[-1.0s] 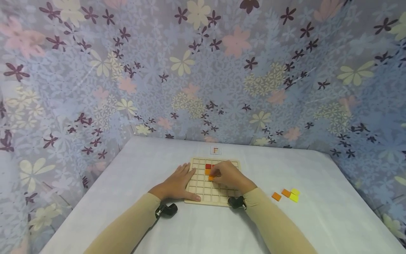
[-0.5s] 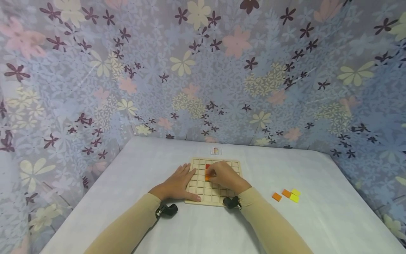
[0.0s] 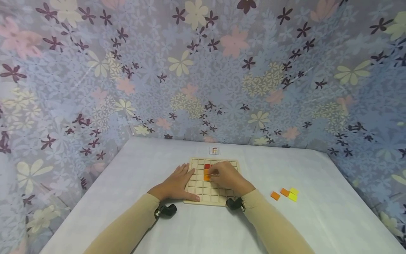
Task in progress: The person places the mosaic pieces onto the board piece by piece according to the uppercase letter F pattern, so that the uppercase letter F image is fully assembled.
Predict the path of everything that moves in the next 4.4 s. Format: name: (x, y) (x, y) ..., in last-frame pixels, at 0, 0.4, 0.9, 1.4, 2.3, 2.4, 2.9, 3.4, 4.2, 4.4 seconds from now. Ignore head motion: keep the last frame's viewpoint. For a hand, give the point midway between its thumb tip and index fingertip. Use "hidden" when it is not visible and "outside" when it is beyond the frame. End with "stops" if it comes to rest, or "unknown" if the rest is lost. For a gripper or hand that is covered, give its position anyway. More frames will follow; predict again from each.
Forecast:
orange square tile: (275, 195) (275, 195) (275, 195) (275, 196) (252, 183) (246, 183) (220, 182) (209, 183) stops
right hand: (215, 176) (246, 176) (273, 190) (278, 196) (256, 183) (250, 182) (224, 181) (213, 183) stops

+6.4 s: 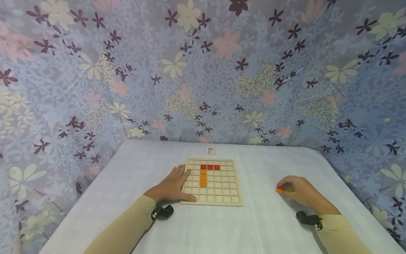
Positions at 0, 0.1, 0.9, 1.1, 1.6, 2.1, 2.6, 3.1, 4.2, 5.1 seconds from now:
orange square tile: (280, 190) (280, 190) (241, 184) (225, 186) (205, 190) stops
right hand: (281, 190) (280, 189) (245, 183) (229, 185) (208, 189) (206, 191) (209, 188) (252, 181) (292, 193) (292, 194)

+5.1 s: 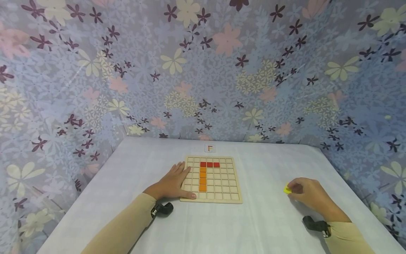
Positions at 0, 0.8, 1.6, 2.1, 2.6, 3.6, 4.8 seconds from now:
yellow square tile: (287, 191) (285, 191) (273, 184) (238, 177) (215, 177) (210, 176) (210, 175)
right hand: (292, 191) (289, 191) (277, 184) (243, 176) (221, 175) (216, 175) (291, 184)

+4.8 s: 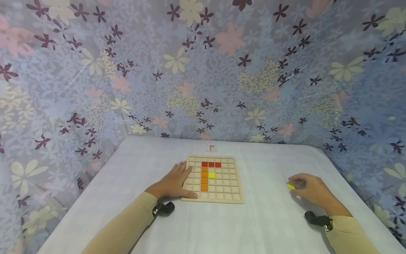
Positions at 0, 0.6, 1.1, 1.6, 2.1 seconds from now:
yellow square tile: (291, 186) (286, 185) (262, 180) (231, 177) (221, 176)
right hand: (293, 185) (289, 184) (266, 178) (236, 175) (227, 175)

